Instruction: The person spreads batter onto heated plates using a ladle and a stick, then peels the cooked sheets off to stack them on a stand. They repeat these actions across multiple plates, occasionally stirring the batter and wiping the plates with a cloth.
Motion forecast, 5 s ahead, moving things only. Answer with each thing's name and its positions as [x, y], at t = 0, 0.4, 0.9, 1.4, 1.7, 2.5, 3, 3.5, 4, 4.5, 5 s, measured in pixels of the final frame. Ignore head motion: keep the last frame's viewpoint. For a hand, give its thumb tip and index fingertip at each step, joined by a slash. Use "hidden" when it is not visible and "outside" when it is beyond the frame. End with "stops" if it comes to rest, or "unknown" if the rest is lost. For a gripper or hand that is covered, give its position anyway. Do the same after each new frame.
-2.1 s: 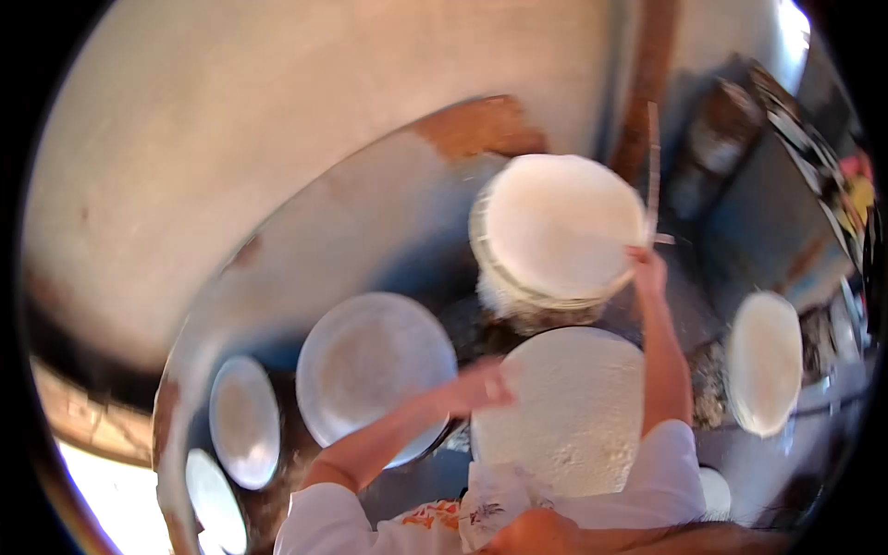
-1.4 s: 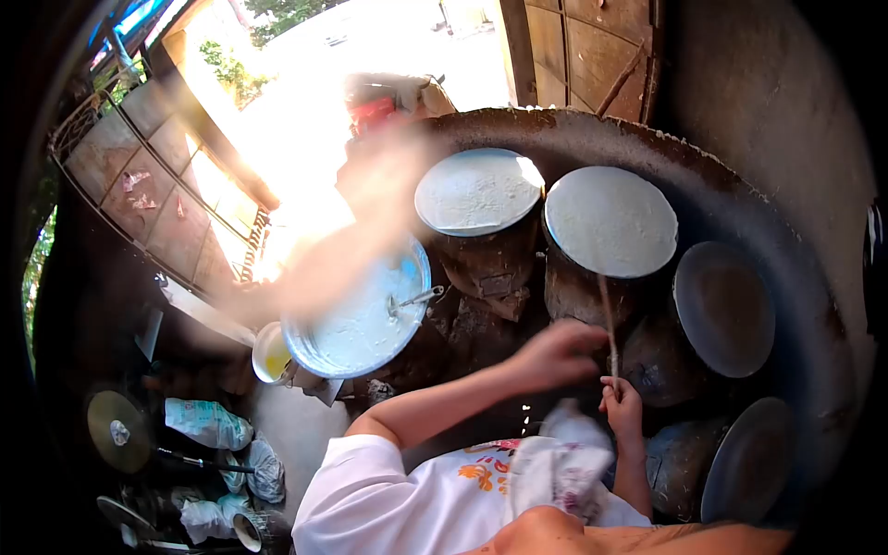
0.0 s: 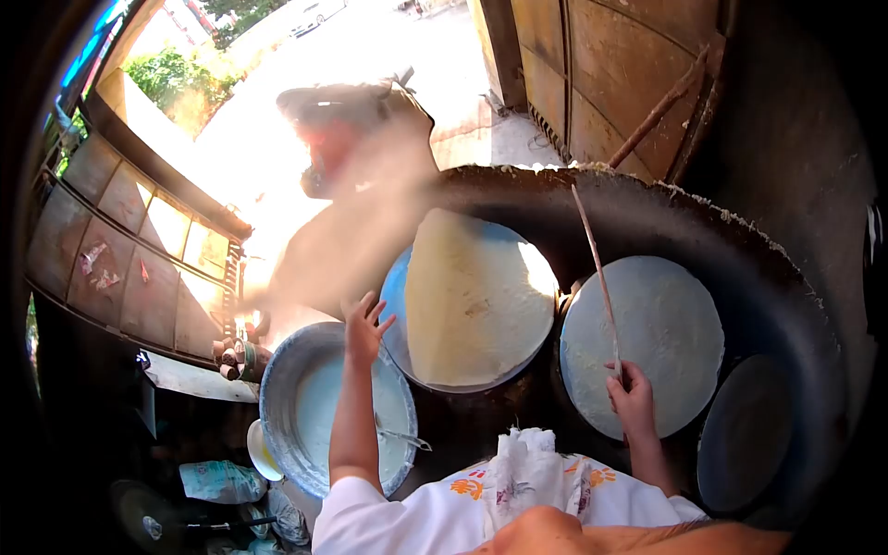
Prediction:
long flat spreading stick: [602, 284] [626, 277] [790, 440] hidden hidden hidden [488, 521] [369, 445] [380, 457] [230, 510] [299, 484]
metal ladle: [400, 437] [400, 437] [400, 437] [400, 437] [400, 437] [400, 437] [400, 437] [348, 448] [381, 436] [193, 455] [263, 449]
thin round cooked sheet: [475, 300] [474, 305] [689, 536] hidden hidden hidden hidden hidden hidden hidden hidden
left hand: [370, 304]/[358, 286] [395, 279]/[376, 244] outside unknown
right hand: [608, 382]/[608, 367] [627, 373]/[626, 362] [713, 473]/[733, 462] unknown

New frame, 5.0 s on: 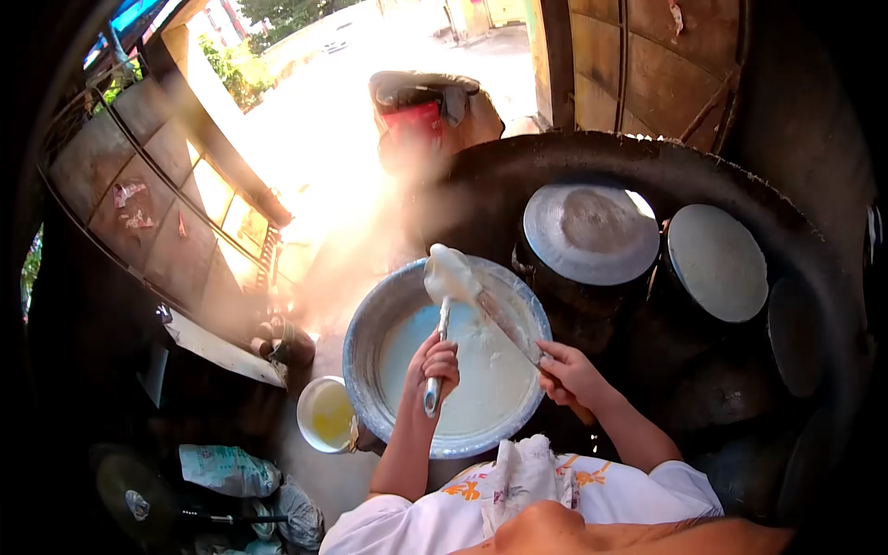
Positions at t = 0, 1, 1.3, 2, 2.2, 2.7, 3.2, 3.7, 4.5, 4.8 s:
long flat spreading stick: [516, 333] [749, 394] [792, 477] hidden hidden hidden hidden hidden hidden hidden
metal ladle: [443, 322] [651, 320] [814, 436] [804, 492] [813, 475] [814, 454] [810, 427] [811, 421] [811, 413] [808, 406]
left hand: [433, 323]/[426, 346] [692, 364]/[710, 347] unknown
right hand: [545, 357]/[533, 339] [725, 464]/[731, 438] [745, 512]/[761, 508] [771, 529]/[779, 532] [773, 528]/[782, 525] unknown

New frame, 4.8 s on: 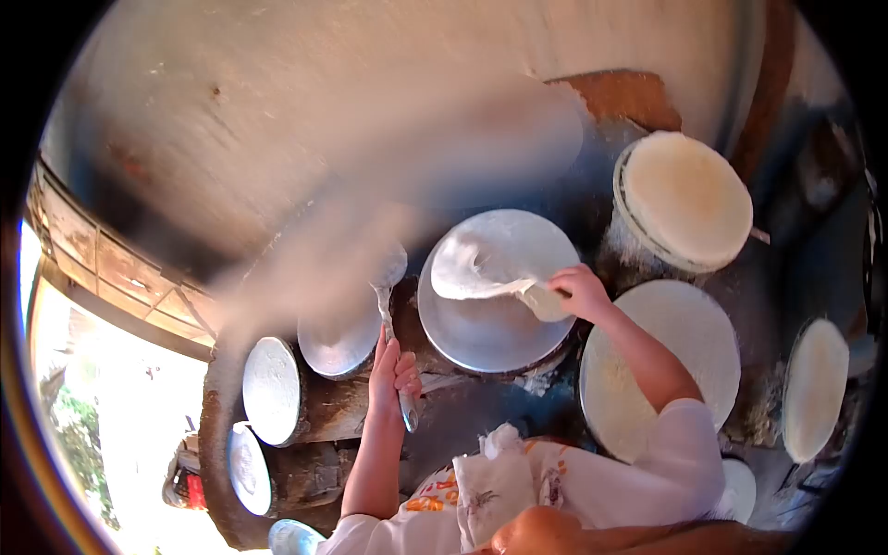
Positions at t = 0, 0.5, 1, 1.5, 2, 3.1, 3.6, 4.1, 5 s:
long flat spreading stick: [513, 273] [478, 270] [520, 306] [424, 345] [481, 355] [542, 373] [526, 391] [491, 388] [363, 324]
metal ladle: [388, 325] [398, 321] [399, 356] [327, 361] [286, 382] [419, 355] [425, 353] [321, 383] [326, 304]
left hand: [392, 342]/[387, 322] [408, 341]/[397, 324] [406, 373]/[401, 356] [325, 380]/[330, 354] [284, 401]/[288, 375] [410, 358]/[410, 368] [431, 362]/[428, 362] [315, 380]/[307, 397] [324, 317]/[329, 299]
right hand: [556, 296]/[546, 292] [530, 287]/[520, 282] [576, 321]/[563, 310] [435, 375]/[442, 361] [465, 371]/[478, 362] [544, 420]/[551, 404] [515, 433]/[517, 424] [484, 416]/[490, 404] [368, 357]/[368, 341]

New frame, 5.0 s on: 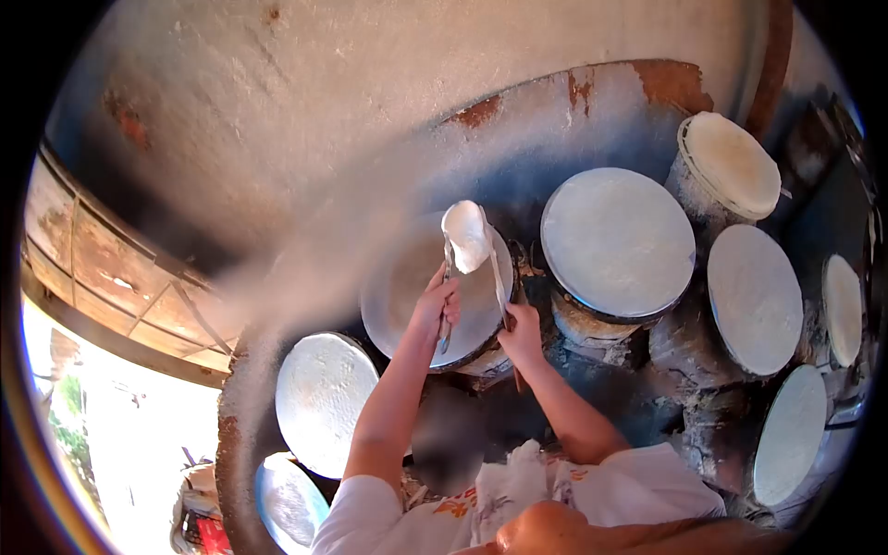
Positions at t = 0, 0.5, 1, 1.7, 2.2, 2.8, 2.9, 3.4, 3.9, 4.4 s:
long flat spreading stick: [499, 289] [493, 257] [436, 253] [449, 224] [421, 224] [427, 287] [414, 276] [471, 271] [402, 374] [462, 342]
metal ladle: [451, 266] [403, 269] [377, 297] [371, 323] [367, 326] [380, 369] [383, 362] [447, 373] [341, 413] [262, 516]
left hand: [455, 281]/[448, 262] [416, 279]/[406, 258] [389, 313]/[377, 293] [373, 329]/[361, 314] [382, 335]/[362, 330] [410, 372]/[384, 374] [414, 371]/[387, 372] [480, 389]/[447, 380] [352, 425]/[331, 401] outside/[271, 530]
right hand: [508, 328]/[507, 309] [510, 305]/[502, 288] [478, 295]/[468, 281] [490, 235]/[480, 234] [466, 234]/[457, 234] [474, 246]/[458, 255] [468, 242]/[451, 249] [517, 241]/[500, 244] [435, 385]/[430, 376] [467, 369]/[470, 358]

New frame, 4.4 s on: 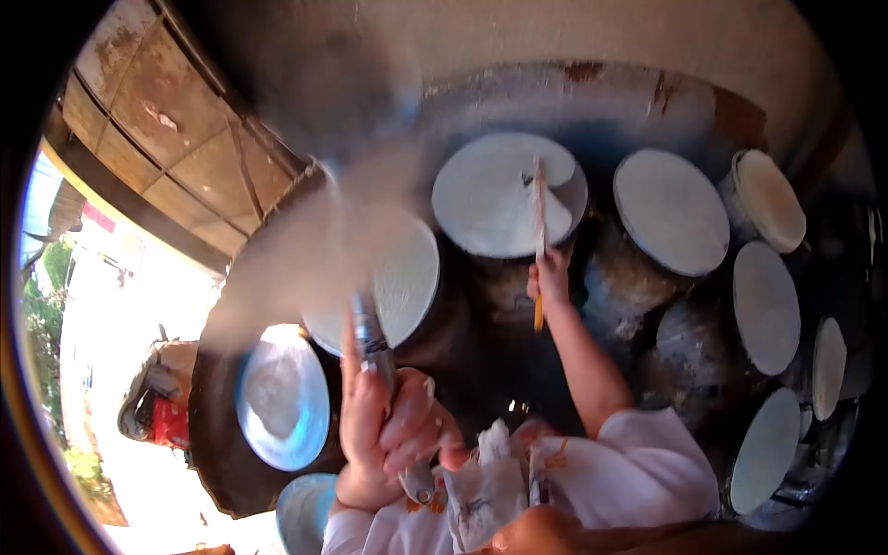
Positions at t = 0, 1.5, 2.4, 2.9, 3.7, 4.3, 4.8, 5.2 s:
long flat spreading stick: [538, 236] [586, 175] [540, 263] [343, 392] [283, 365] [266, 377] [262, 387] [258, 378]
metal ladle: [364, 298] [521, 169] [443, 259] [280, 392] [258, 384] [247, 429] [247, 453] [240, 443]
left hand: [349, 375]/[364, 326] [521, 176]/[522, 169] [431, 286]/[440, 325] [276, 391]/[283, 411] [267, 391]/[255, 379] [258, 436]/[249, 427] [253, 457]/[243, 451] [249, 446]/[239, 443]
right hand: [535, 262]/[539, 254] [610, 208]/[606, 199] [561, 293]/[555, 274] [360, 412]/[352, 395] [317, 383]/[310, 377] [310, 382]/[298, 380] [299, 382]/[289, 384] [290, 363]/[281, 368]

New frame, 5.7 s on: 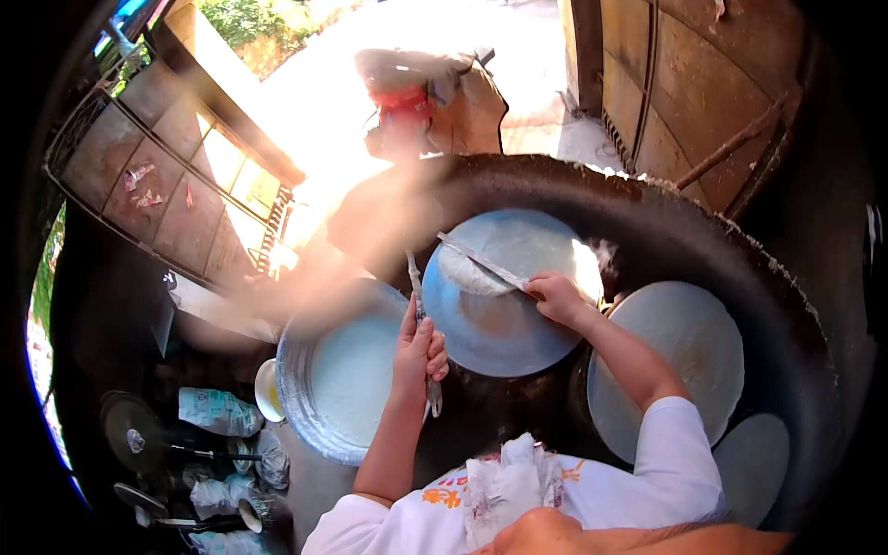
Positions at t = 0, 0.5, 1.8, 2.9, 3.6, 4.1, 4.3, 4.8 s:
long flat spreading stick: [490, 266] [483, 297] [408, 331] [549, 369] [555, 333] [565, 329] [516, 349] [478, 352]
metal ladle: [419, 302] [404, 305] [261, 374] [327, 363] [490, 329] [459, 322] [472, 323] [456, 371]
left hand: [427, 322]/[415, 295] [409, 318]/[402, 292] [260, 402]/[254, 360] [323, 399]/[321, 353] [478, 365]/[482, 321] [451, 319]/[439, 343] [466, 312]/[455, 335] [452, 369]/[438, 393]
right hand: [545, 297]/[533, 289] [550, 313]/[535, 303] [407, 356]/[412, 349] [535, 402]/[538, 389] [554, 381]/[562, 366] [565, 382]/[568, 368] [544, 406]/[543, 391] [502, 410]/[510, 394]

